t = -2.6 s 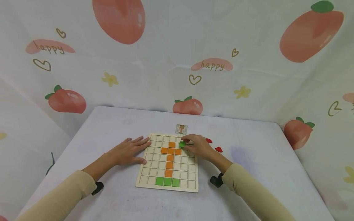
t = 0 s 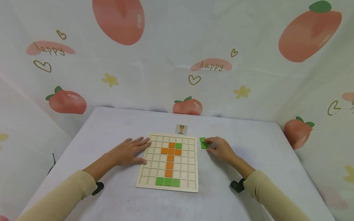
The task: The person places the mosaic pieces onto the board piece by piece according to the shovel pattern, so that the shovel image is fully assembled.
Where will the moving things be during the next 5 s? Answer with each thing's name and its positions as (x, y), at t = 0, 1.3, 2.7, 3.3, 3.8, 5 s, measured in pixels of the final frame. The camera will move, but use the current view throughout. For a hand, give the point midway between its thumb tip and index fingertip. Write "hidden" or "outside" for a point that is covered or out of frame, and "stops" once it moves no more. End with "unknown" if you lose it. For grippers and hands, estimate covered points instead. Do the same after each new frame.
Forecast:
green square tile: (204, 145) (197, 142) (173, 139) stops
right hand: (205, 146) (197, 141) (172, 138) (171, 138) (177, 137) (202, 139)

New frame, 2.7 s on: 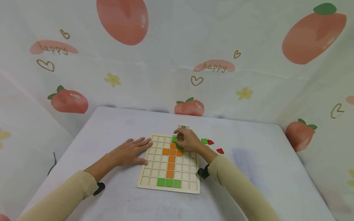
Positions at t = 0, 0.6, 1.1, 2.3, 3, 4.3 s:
green square tile: (205, 141) (205, 141) hidden (205, 141) (196, 138) (168, 144)
right hand: (173, 139) (172, 139) (179, 138) (203, 140) (195, 138) (165, 144)

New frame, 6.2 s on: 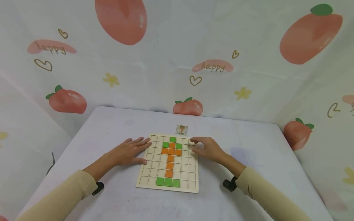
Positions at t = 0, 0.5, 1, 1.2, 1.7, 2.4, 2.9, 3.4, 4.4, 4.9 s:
red quarter-circle tile: (219, 150) (219, 150) (219, 150) (219, 150) (218, 150) (217, 150) (214, 149) (202, 142) (172, 139) (167, 138)
right hand: (190, 146) (212, 148) (220, 151) (220, 150) (218, 150) (216, 151) (213, 151) (201, 144) (171, 139) (166, 139)

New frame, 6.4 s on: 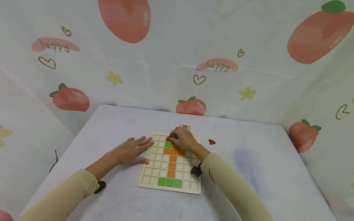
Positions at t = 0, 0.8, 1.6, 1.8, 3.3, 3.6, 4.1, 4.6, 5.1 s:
right hand: (168, 139) (166, 139) (166, 139) (166, 139) (209, 139) (213, 141) (211, 143) (209, 142) (205, 141)

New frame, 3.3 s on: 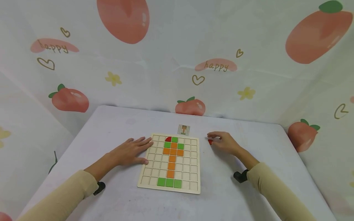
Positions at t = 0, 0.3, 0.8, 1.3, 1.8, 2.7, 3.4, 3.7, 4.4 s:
red quarter-circle tile: (211, 142) (211, 141) (211, 143) (210, 142) (207, 141) (186, 139) (181, 139) stops
right hand: (208, 139) (212, 141) (210, 143) (208, 142) (205, 141) (183, 140) (177, 139) stops

